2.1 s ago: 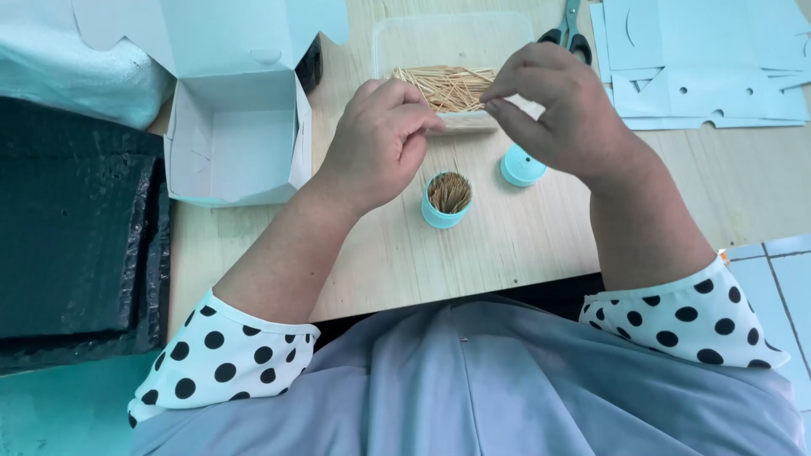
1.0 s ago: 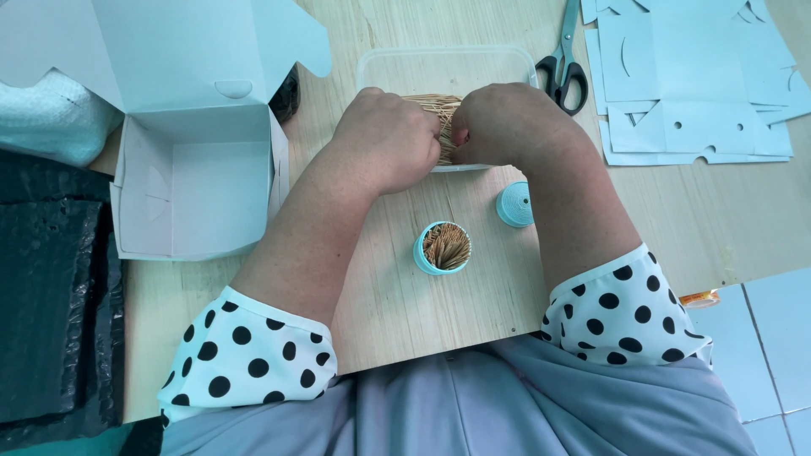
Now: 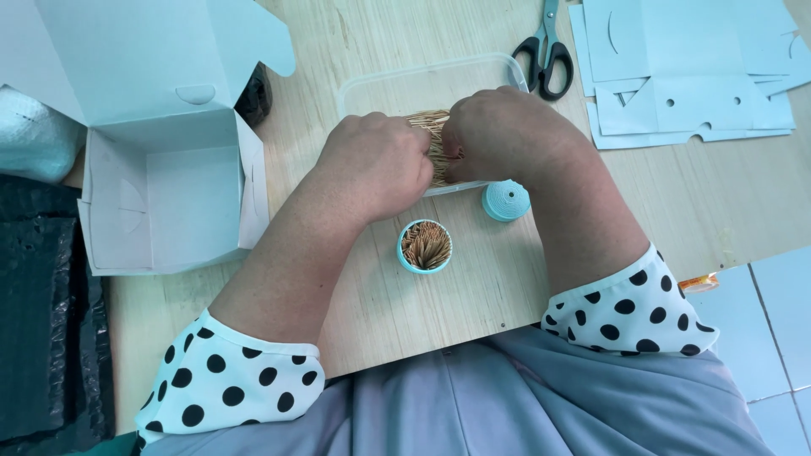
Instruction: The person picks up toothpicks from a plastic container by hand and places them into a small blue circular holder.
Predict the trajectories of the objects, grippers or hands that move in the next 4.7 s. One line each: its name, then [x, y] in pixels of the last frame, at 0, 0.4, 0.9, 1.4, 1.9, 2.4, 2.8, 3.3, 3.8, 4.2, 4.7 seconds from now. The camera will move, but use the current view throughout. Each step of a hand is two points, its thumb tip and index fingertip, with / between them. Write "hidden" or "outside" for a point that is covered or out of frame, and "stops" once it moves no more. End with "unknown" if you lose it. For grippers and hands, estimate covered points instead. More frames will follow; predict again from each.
left hand: [419, 156]/[405, 166] [414, 146]/[403, 156] [422, 139]/[432, 122] [433, 136]/[439, 143] [448, 134]/[443, 137] [466, 142]/[465, 143] [468, 152]/[451, 169] [475, 136]/[464, 153] [468, 144]/[477, 131] [471, 147]/[472, 152] [475, 148]/[476, 150]
right hand: [454, 167]/[457, 166] [468, 154]/[460, 166] [475, 139]/[478, 144] [467, 145]/[476, 137] [457, 125]/[470, 102] [492, 99]/[488, 98] [482, 108]/[478, 102] [428, 193]/[473, 92] [431, 201]/[480, 93] [431, 197]/[487, 88] [493, 109]/[478, 96]

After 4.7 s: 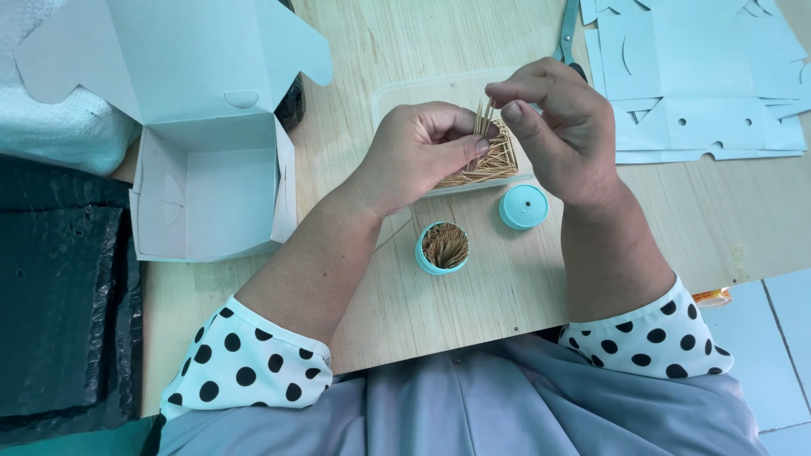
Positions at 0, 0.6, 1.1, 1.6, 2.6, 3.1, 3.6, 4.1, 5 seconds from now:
small bunch of toothpicks: [483, 125] [485, 135] [475, 219] [450, 253] hidden hidden hidden hidden hidden
left hand: [488, 143]/[489, 144] [489, 153]/[493, 153] [472, 227]/[477, 234] [411, 248]/[437, 246] [375, 225]/[374, 237] [353, 226]/[354, 245] [427, 128]/[414, 142] [423, 141]/[422, 151] [418, 129]/[414, 135]
right hand: [506, 104]/[492, 93] [490, 122]/[490, 122] [477, 209]/[480, 209] [458, 246]/[462, 244] [447, 301]/[432, 240] [515, 233]/[500, 200] [477, 128]/[461, 130] [458, 179]/[461, 161] [453, 123]/[453, 112]

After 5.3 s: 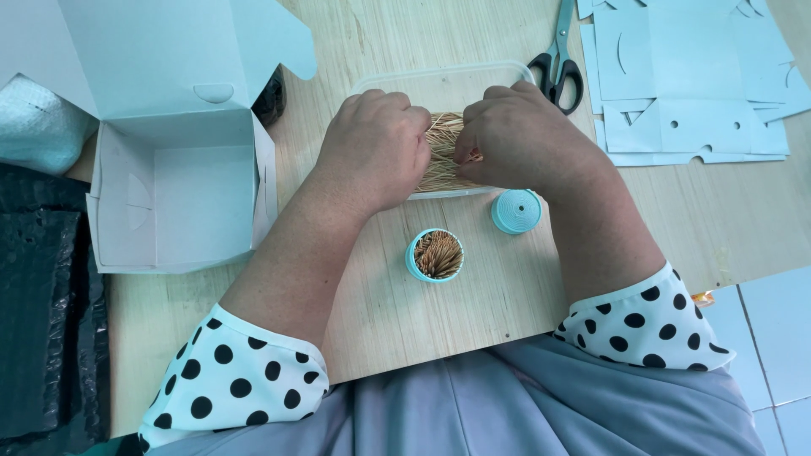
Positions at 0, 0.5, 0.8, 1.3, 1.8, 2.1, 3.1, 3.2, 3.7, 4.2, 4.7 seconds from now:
small bunch of toothpicks: hidden hidden [466, 127] [468, 97] [459, 121] [474, 106] [450, 116] [448, 123] [467, 153] [465, 222] [452, 254]
left hand: [418, 134]/[411, 142] [415, 133]/[409, 143] [414, 131]/[407, 141] [456, 125]/[456, 115] [460, 133]/[465, 132] [444, 116]/[451, 117] [452, 109]/[455, 101] [453, 113]/[453, 121] [474, 147]/[473, 157] [474, 218]/[449, 240] [463, 256]/[456, 259]
right hand: [463, 172]/[469, 174] [469, 158]/[472, 170] [468, 133]/[466, 137] [485, 112]/[483, 112] [469, 128]/[468, 126] [479, 122]/[478, 123] [464, 153]/[475, 112] [453, 181]/[483, 101] [444, 199]/[468, 112] [487, 262]/[499, 160] [457, 255]/[462, 257]

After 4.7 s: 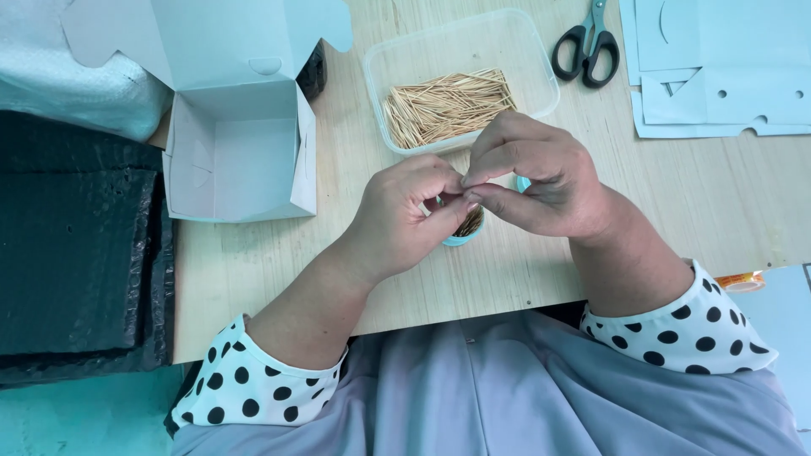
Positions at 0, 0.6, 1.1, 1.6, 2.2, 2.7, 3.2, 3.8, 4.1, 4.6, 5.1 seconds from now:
small bunch of toothpicks: hidden hidden hidden hidden hidden hidden hidden hidden [489, 66] [480, 73] [467, 68]
left hand: [474, 196]/[468, 200] [442, 188]/[451, 190] [435, 180]/[440, 178] [418, 165]/[427, 156] [423, 189]/[435, 197] [445, 100]/[450, 109] [449, 109]/[432, 134] [434, 73]/[444, 70] [446, 73]/[457, 69] [477, 76]/[484, 66] [469, 66]/[475, 57]
right hand: [465, 189]/[469, 190] [463, 197]/[462, 202] [465, 189]/[465, 184] [489, 128]/[488, 125] [505, 137]/[476, 154] [453, 123]/[489, 124] [480, 111]/[479, 127] [489, 82]/[494, 90] [505, 73]/[504, 74] [484, 77]/[482, 80] [479, 83]/[481, 86]

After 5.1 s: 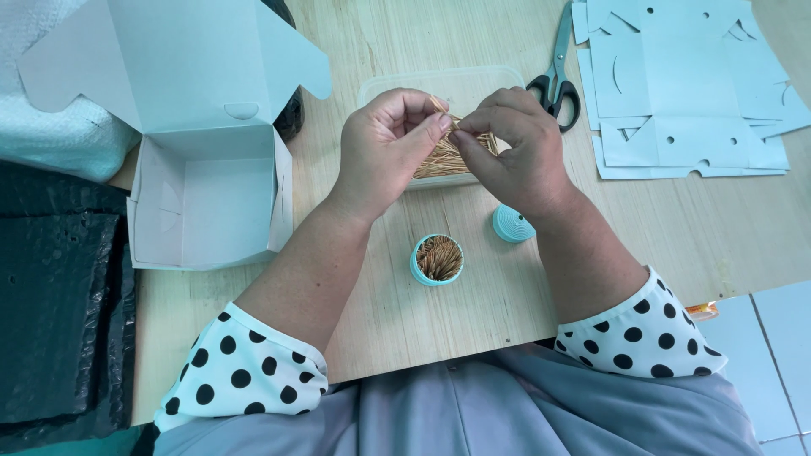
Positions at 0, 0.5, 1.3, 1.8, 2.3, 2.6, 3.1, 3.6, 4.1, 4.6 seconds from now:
small bunch of toothpicks: [445, 115] [446, 124] [476, 164] [465, 249] [442, 256] [424, 263] hidden hidden hidden hidden
left hand: [447, 115]/[452, 106] [452, 124]/[457, 127] [491, 175]/[488, 173] [472, 253]/[462, 276] [416, 250]/[438, 255] [397, 247]/[423, 251] [400, 249]/[417, 270] [407, 189]/[436, 189] [414, 144]/[421, 155] [413, 142]/[405, 158]
right hand: [456, 128]/[457, 132] [440, 174]/[478, 76] [493, 171]/[488, 119] [469, 238]/[476, 241] [448, 245]/[450, 246] [432, 254]/[434, 259] [476, 248]/[444, 259] [471, 131]/[455, 128] [452, 157]/[458, 155] [459, 148]/[459, 154]

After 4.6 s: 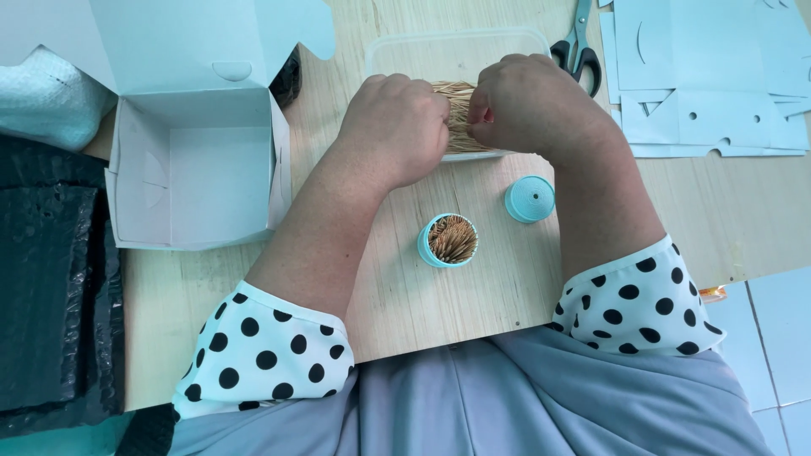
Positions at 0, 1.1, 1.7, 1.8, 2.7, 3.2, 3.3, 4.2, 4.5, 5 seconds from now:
small bunch of toothpicks: hidden [469, 84] [480, 79] [482, 80] [469, 78] [485, 101] [488, 102] [491, 107] [482, 95] [473, 107]
left hand: [432, 120]/[422, 137] [474, 105]/[461, 105] [478, 91]/[482, 73] [477, 91]/[484, 72] [470, 88]/[477, 85] [488, 111]/[484, 121] [487, 115]/[478, 129] [490, 118]/[491, 128] [485, 106]/[486, 115] [476, 101]/[476, 110]
right hand: [480, 127]/[479, 133] [490, 89]/[484, 91] [477, 93]/[482, 104] [478, 94]/[481, 104] [465, 106]/[472, 120] [513, 60]/[507, 49] [508, 67]/[508, 79] [508, 79]/[511, 89] [498, 83]/[502, 86] [447, 169]/[482, 43]

